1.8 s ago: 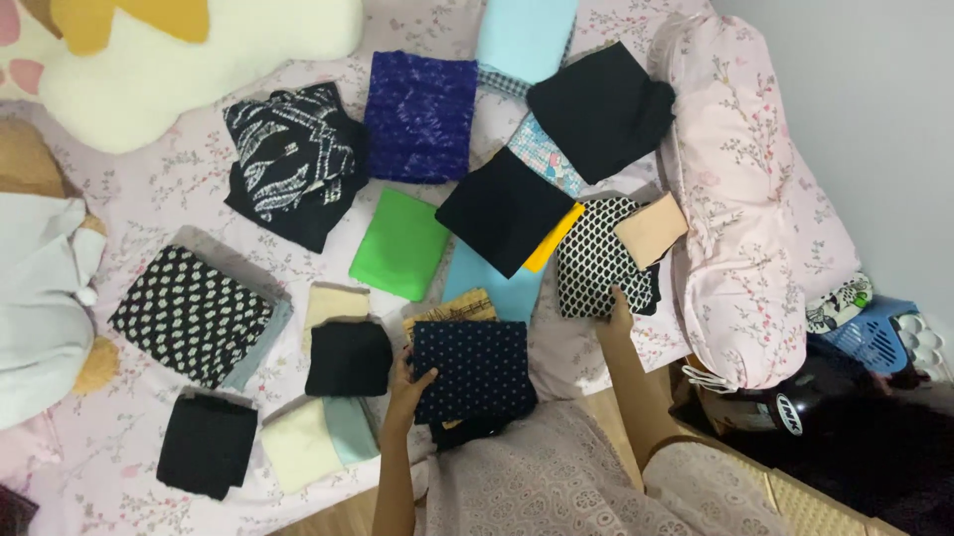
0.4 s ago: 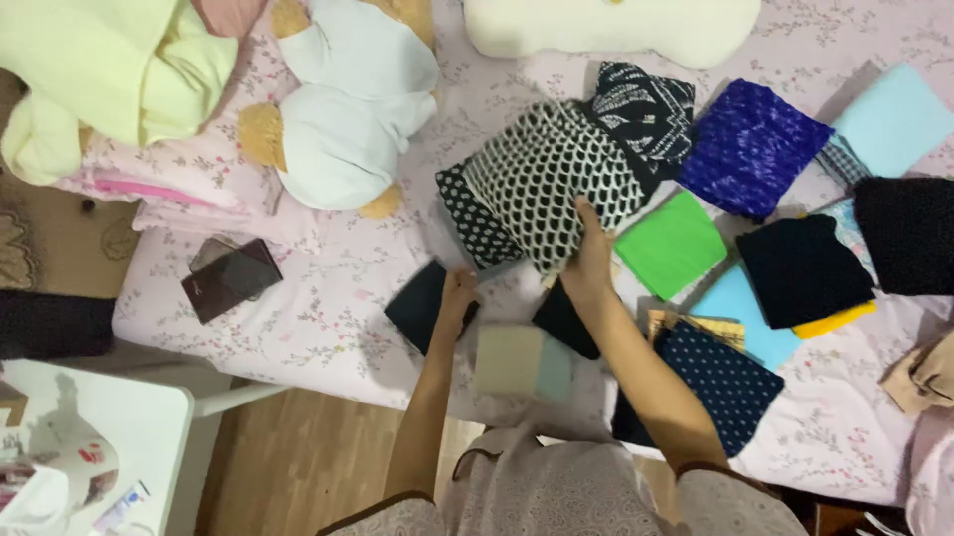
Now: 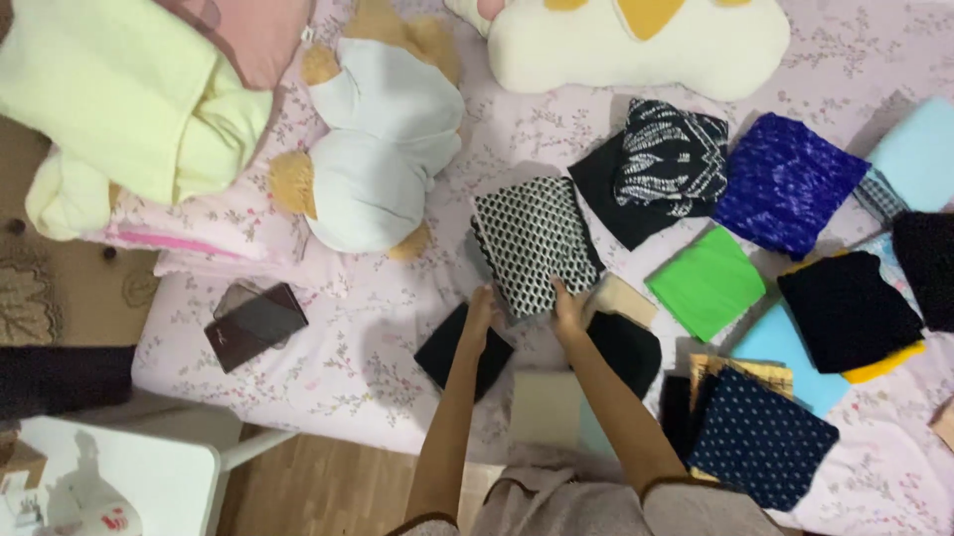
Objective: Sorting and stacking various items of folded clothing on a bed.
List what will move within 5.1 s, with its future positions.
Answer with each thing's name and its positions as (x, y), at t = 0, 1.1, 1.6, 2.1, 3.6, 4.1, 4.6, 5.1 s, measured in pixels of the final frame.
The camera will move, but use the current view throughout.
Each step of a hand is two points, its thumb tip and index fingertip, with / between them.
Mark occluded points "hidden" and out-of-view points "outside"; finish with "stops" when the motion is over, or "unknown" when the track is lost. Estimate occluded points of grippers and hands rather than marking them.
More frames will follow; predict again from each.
black and white scale-patterned cloth: (534, 244) (516, 212) (534, 220) (531, 220) (543, 252) stops
navy polka-dot cloth: (762, 439) (762, 439) (762, 439) (743, 416) (527, 203) (524, 196) (526, 202) (544, 191)
yellow mosque-print cloth: (741, 374) (741, 374) (741, 374) (741, 374) (741, 374) (741, 374) (741, 374) (716, 354)
left hand: (489, 282)/(497, 283) (511, 208)/(494, 174) (534, 225)/(517, 192) (509, 230)/(489, 239) (481, 184)/(482, 186) (537, 198)/(513, 159) (544, 229)/(529, 183) (639, 328)/(627, 280)
right hand: (554, 273)/(583, 275) (534, 258)/(559, 248) (701, 365)/(726, 351) (783, 442)/(782, 457) (571, 230)/(590, 223) (580, 212)/(578, 215) (631, 265)/(638, 264) (741, 382)/(786, 384)

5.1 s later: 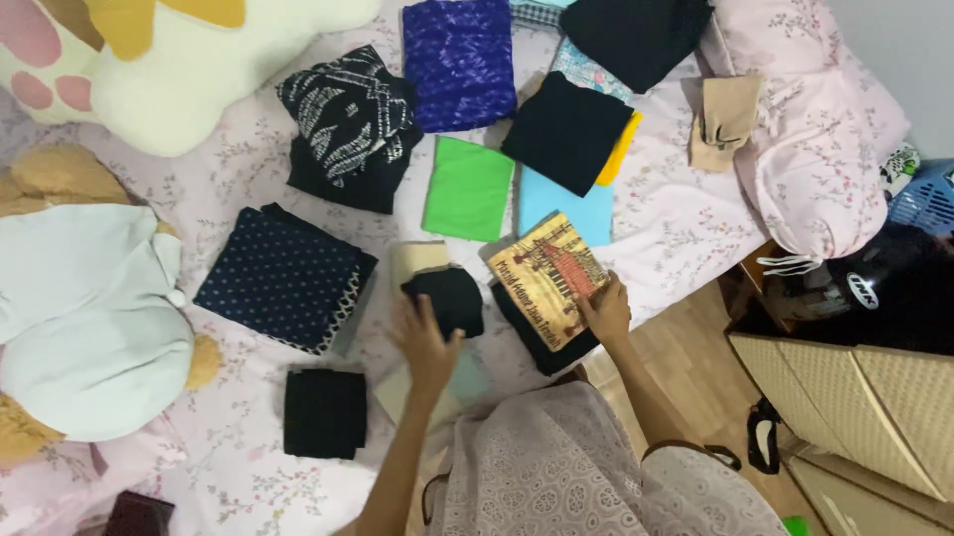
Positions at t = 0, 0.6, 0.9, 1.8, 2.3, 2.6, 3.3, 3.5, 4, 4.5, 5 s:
sky-blue and gray folded cloth bundle: (566, 205) (566, 205) (584, 202) (652, 200) (743, 198) (636, 252) (540, 320) (527, 314) (564, 293) (705, 237) (688, 226)
yellow mosque-print cloth: (552, 278) (553, 286) (559, 280) (547, 328) stops
left hand: (461, 329)/(421, 297) (534, 314)/(517, 309) (544, 294)/(518, 289) (583, 164)/(583, 167) (573, 233)/(539, 235) (531, 278)/(526, 271) (488, 394)/(497, 364) (475, 415)/(488, 379) (503, 290)/(534, 263) (623, 219)/(617, 214) (597, 193)/(591, 187)
right hand: (577, 295)/(608, 270) (589, 279)/(590, 266) (609, 208)/(618, 210) (648, 212)/(649, 203) (767, 219)/(749, 196) (699, 233)/(655, 218) (563, 286)/(542, 252) (550, 271)/(530, 241) (617, 265)/(597, 257) (751, 250)/(745, 245) (682, 165)/(679, 161)

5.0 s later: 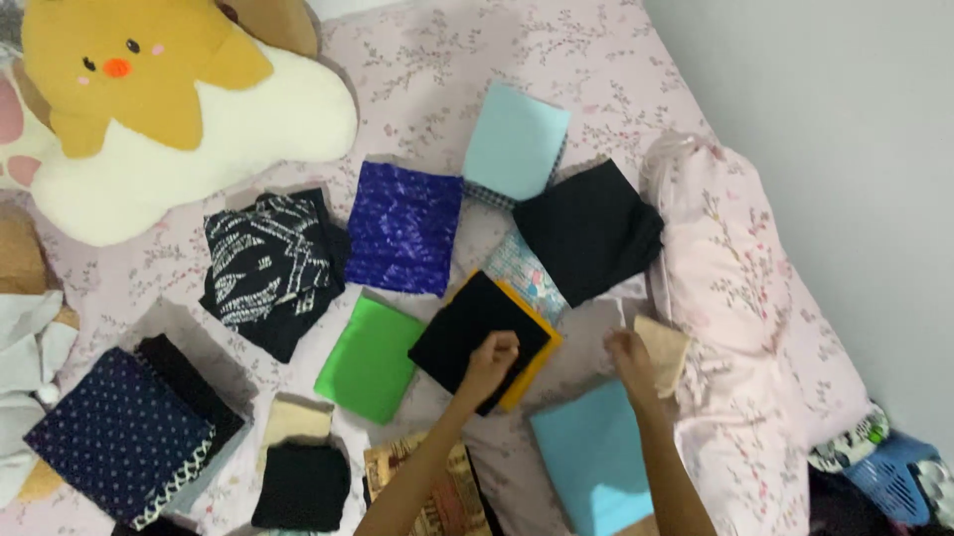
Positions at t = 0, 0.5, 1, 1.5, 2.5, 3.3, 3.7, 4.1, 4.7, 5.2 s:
pale aqua folded cloth: (516, 141) (507, 147) (525, 132) (603, 263) (417, 472) (411, 491) (410, 529) hidden hidden hidden
pastel checked cartoon-print cloth: (526, 274) (526, 274) (518, 274) (385, 302) hidden (314, 512) (380, 479) (375, 469) (374, 463) (611, 444)
left hand: (514, 350)/(512, 339) (490, 280)/(481, 261) (510, 281)/(491, 277) (378, 335)/(370, 304) (368, 480)/(370, 469) outside (343, 465)/(340, 454) (337, 467)/(333, 449) (320, 482)/(338, 461) (574, 415)/(574, 354)
right hand: (611, 340)/(612, 332) (537, 180)/(542, 176) (542, 143)/(535, 146) (610, 276)/(621, 259) (423, 434)/(386, 407) (408, 420)/(406, 405) (410, 469)/(415, 427) (401, 468)/(408, 413) (403, 441)/(414, 422) (639, 483)/(642, 455)

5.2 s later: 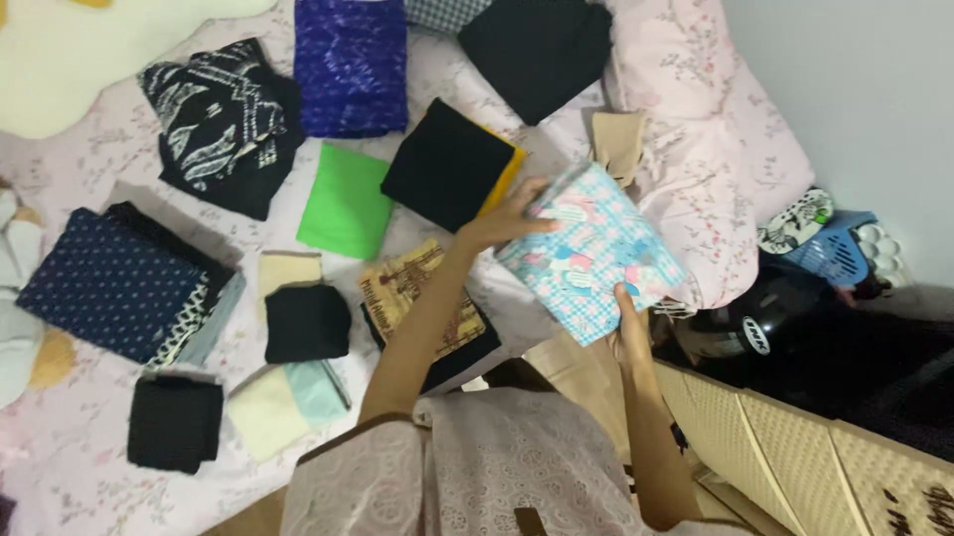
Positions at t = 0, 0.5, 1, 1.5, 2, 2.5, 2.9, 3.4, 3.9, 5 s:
pastel checked cartoon-print cloth: (593, 252) (602, 239) (586, 238) (576, 231) (589, 244) (552, 243) stops
blue-gray gingham cloth: (443, 13) (443, 13) (443, 13) (443, 13) (443, 13) (443, 13) (446, 11) outside (319, 365) (240, 390)
left hand: (558, 229)/(552, 181) (555, 227)/(540, 211) (529, 224)/(516, 221) (539, 293)/(536, 285) (455, 281)/(448, 275) (379, 254)/(389, 253) (346, 248)/(361, 251) (323, 256)/(335, 251) (305, 413)/(304, 397) (225, 412)/(237, 394)
right hand: (620, 285)/(621, 270) (624, 267)/(635, 254) (543, 264)/(559, 227) (556, 253)/(565, 211) (540, 223)/(563, 191) (469, 123)/(469, 109) (448, 37)/(437, 34) outside (349, 324)/(372, 287) (347, 366)/(357, 360)

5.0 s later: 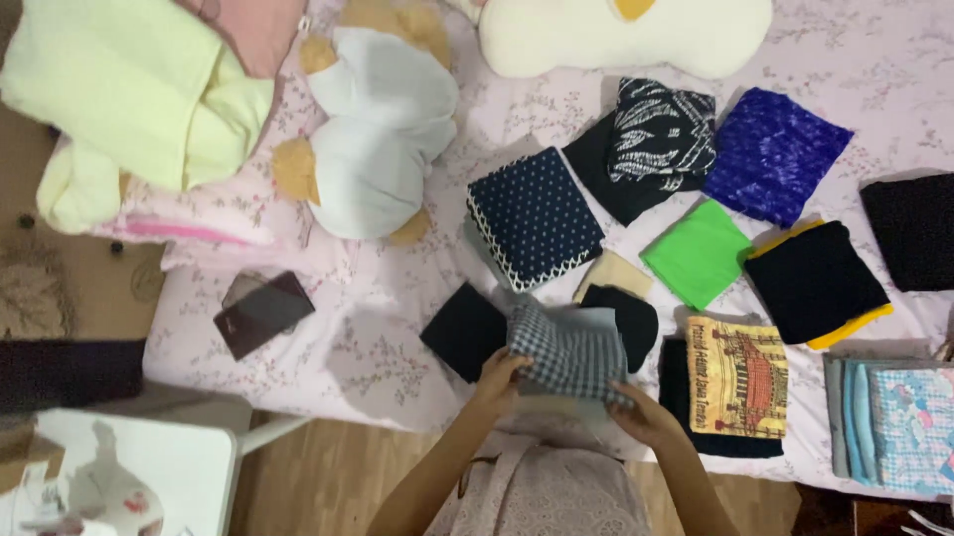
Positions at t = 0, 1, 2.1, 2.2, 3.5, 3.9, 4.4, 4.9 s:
black and white scale-patterned cloth: (514, 280) (514, 280) (509, 248) (510, 246) (865, 429) (881, 427) (872, 421) (864, 412)
navy polka-dot cloth: (535, 216) (535, 216) (516, 235) (517, 233) (895, 432) (916, 431) (901, 424) (891, 423)
black cloth with white motifs: hidden hidden (506, 252) (507, 250) hidden (867, 418) (857, 411) (846, 409)
blue-gray gingham cloth: (563, 351) (542, 209) (547, 206) (548, 204) outside outside (931, 409) (953, 394)
blue-gray folded cloth: (592, 325) (560, 335) stops
left hand: (529, 358)/(520, 346) (503, 189)/(493, 196) (503, 187)/(478, 192) (505, 186)/(480, 187) (889, 366)/(891, 328) (908, 367)/(877, 343) (871, 355)/(848, 342) (703, 336)/(686, 314)
right hand: (616, 384)/(613, 383) (561, 235)/(565, 240) (574, 243)/(548, 262) (575, 243)/(548, 263) outside/(941, 484) outside/(914, 465) outside (939, 370)/outside

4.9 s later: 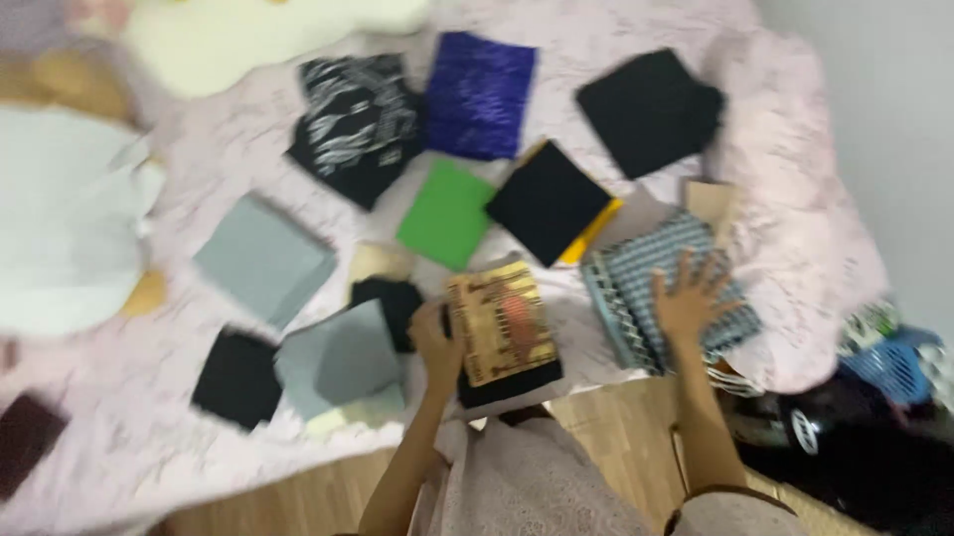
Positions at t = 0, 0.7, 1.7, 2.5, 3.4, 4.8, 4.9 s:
blue-gray gingham cloth: (680, 286) (656, 319) stops
blue-gray folded cloth: (338, 359) (332, 354) (190, 312) (165, 296) (172, 297) (192, 250) (188, 253)
gray folded cloth: (264, 259) (264, 259) (264, 259) (264, 259) (264, 259) (193, 293) (129, 300)
left hand: (461, 319)/(439, 303) (324, 379)/(319, 375) (189, 281)/(179, 269) (167, 270)/(148, 269) (172, 279)/(154, 263) (147, 312)/(174, 310) (91, 326)/(99, 320)
right hand: (654, 272)/(690, 246) (384, 349)/(404, 332) (262, 326)/(289, 312) (212, 324)/(245, 319) (222, 331)/(258, 316) (247, 269)/(277, 264) (249, 281)/(272, 274)

